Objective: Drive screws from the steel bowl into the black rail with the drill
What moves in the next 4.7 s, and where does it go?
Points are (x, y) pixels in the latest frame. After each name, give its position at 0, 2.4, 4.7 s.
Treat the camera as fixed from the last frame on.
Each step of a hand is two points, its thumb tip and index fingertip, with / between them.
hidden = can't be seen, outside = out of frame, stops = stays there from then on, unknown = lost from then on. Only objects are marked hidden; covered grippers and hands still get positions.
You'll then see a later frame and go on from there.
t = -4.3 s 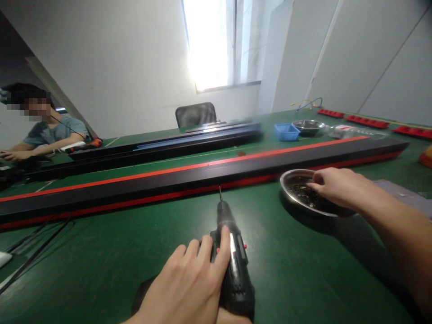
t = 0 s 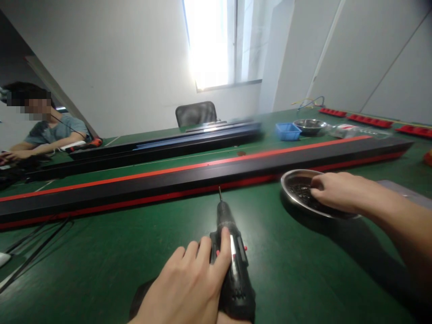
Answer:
black cordless drill: (232, 264) (235, 276) (235, 277)
left hand: (239, 305)/(227, 238) (216, 285)/(233, 251) (212, 287)/(232, 253)
right hand: (316, 194)/(315, 197) (223, 190)/(221, 194) (221, 189)/(222, 194)

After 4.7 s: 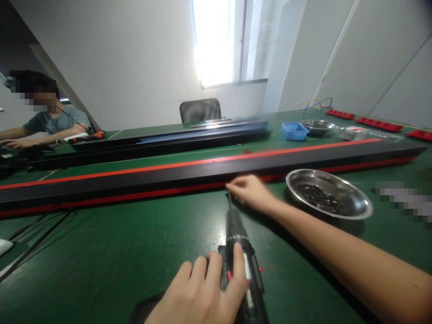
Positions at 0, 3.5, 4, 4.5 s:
right hand: (227, 185)/(227, 191) (230, 188)/(229, 194) (232, 188)/(229, 195) (234, 192)/(225, 192)

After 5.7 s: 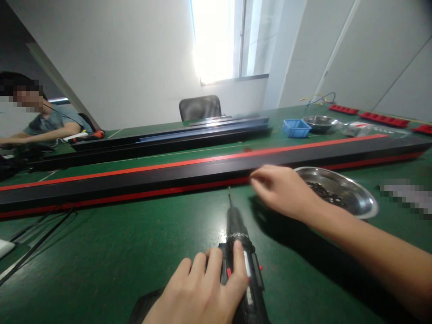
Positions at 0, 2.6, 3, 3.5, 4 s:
right hand: (254, 182)/(250, 182) (234, 185)/(231, 186) (228, 186)/(225, 187) (228, 186)/(224, 186) (227, 182)/(227, 191)

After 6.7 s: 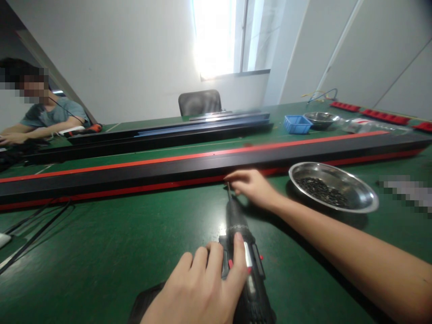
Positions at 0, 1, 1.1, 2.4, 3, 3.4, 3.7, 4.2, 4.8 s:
left hand: (222, 275)/(239, 238) (225, 281)/(239, 241) stops

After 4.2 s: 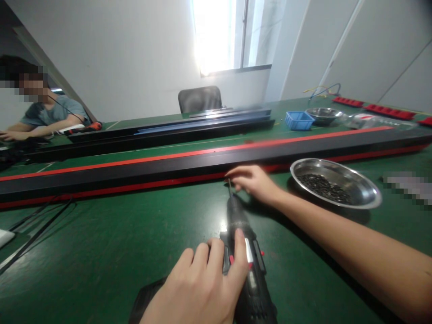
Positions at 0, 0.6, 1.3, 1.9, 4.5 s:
black cordless drill: (243, 263) (243, 262) (241, 256) (240, 251) (242, 258)
left hand: (226, 279)/(241, 240) (227, 278)/(242, 238) (240, 281)/(239, 228) (261, 314)/(234, 228) (219, 262)/(238, 235)
right hand: (233, 181)/(224, 178) (233, 182)/(224, 179) (278, 163)/(277, 169) (312, 188)/(319, 186) (229, 175)/(226, 179)

